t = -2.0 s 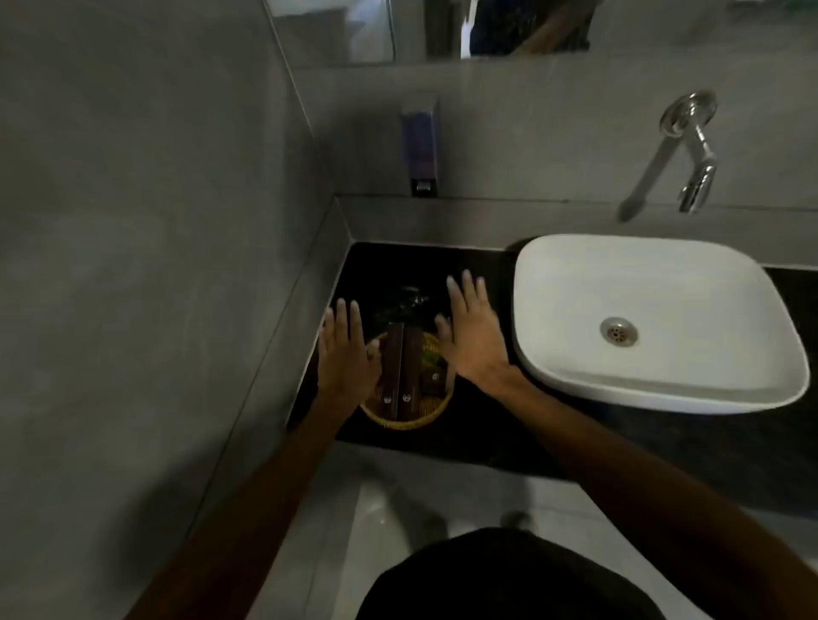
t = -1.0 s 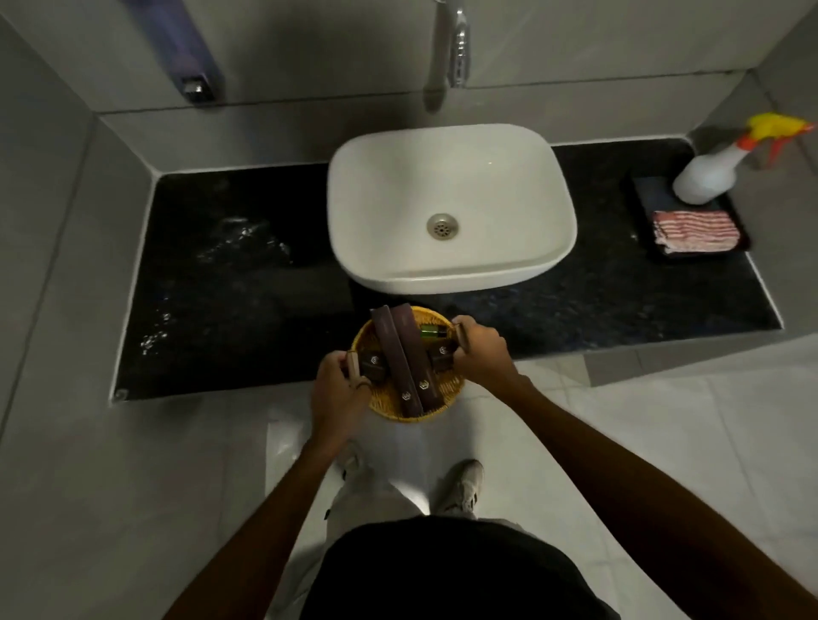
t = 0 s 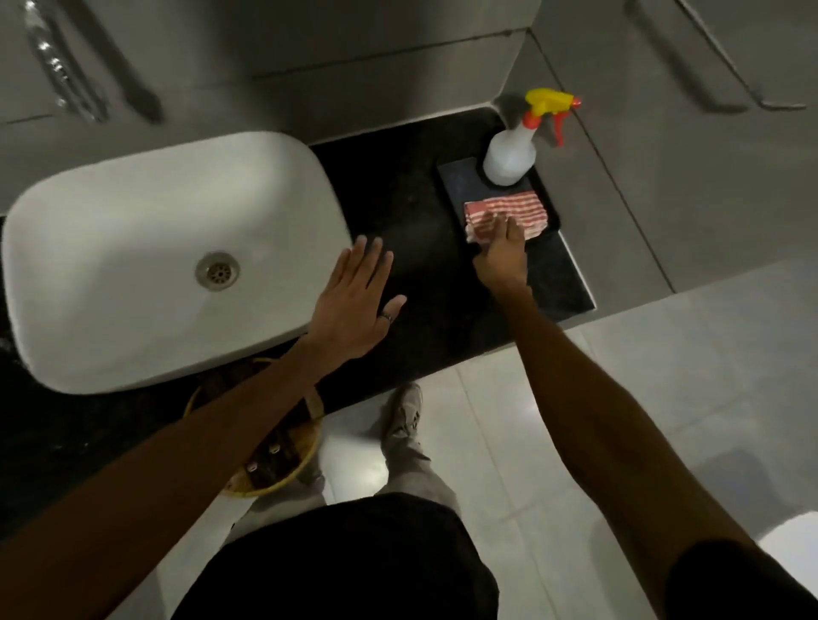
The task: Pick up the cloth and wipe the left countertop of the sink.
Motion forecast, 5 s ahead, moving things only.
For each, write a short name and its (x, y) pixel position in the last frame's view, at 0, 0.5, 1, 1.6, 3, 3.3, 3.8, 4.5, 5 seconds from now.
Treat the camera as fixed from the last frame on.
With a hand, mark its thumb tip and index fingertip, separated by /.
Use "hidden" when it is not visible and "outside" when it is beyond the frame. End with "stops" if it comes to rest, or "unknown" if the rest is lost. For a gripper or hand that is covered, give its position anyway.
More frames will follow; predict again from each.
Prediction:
red and white checkered cloth: (506, 215) (483, 221) outside (37, 464) outside outside outside outside outside
left hand: (399, 297)/(384, 253) (403, 274)/(389, 234) (23, 358)/(37, 310) outside outside outside outside outside outside
right hand: (479, 251)/(505, 219) (477, 212)/(489, 215) outside/(6, 224) (54, 475)/(118, 432) outside outside outside outside outside

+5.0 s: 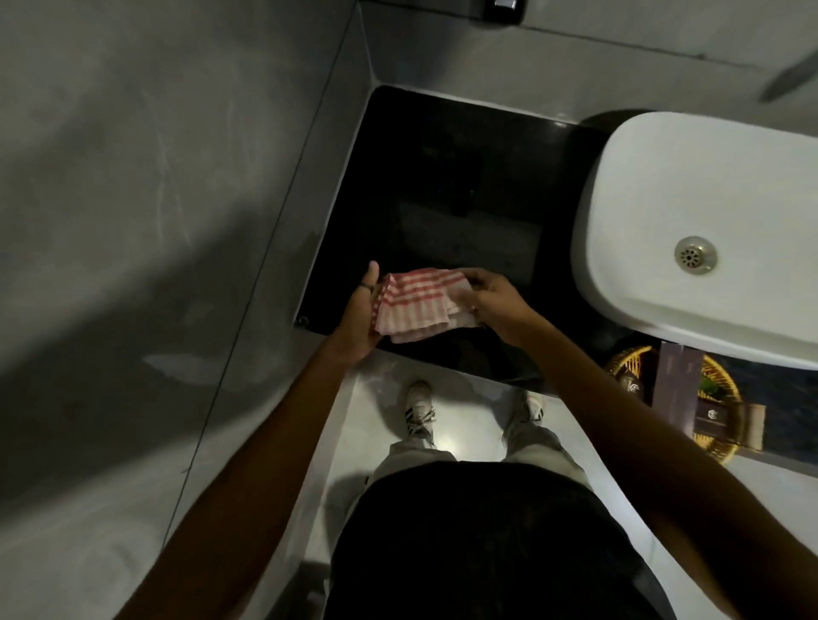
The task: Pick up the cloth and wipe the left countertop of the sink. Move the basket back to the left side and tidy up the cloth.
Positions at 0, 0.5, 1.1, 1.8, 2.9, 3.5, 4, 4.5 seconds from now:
round yellow wicker basket with toiletries: (675, 404) (675, 404) (675, 404) (675, 404) (675, 404) (641, 400) (444, 289) (432, 282)
red and white checkered cloth: (424, 304) (435, 299) (452, 322) (452, 363) (466, 192) stops
left hand: (383, 265)/(417, 283) (369, 276)/(362, 245) (369, 275)/(361, 245) (370, 274)/(362, 245) (478, 247)/(473, 216) (618, 394)/(622, 367) (402, 279)/(413, 257) (451, 168)/(410, 154)
right hand: (448, 294)/(450, 280) (405, 319)/(397, 286) (414, 329)/(419, 296) (436, 390)/(411, 355) (537, 246)/(550, 216) (701, 444)/(707, 418) (506, 321)/(502, 292) (508, 184)/(508, 200)

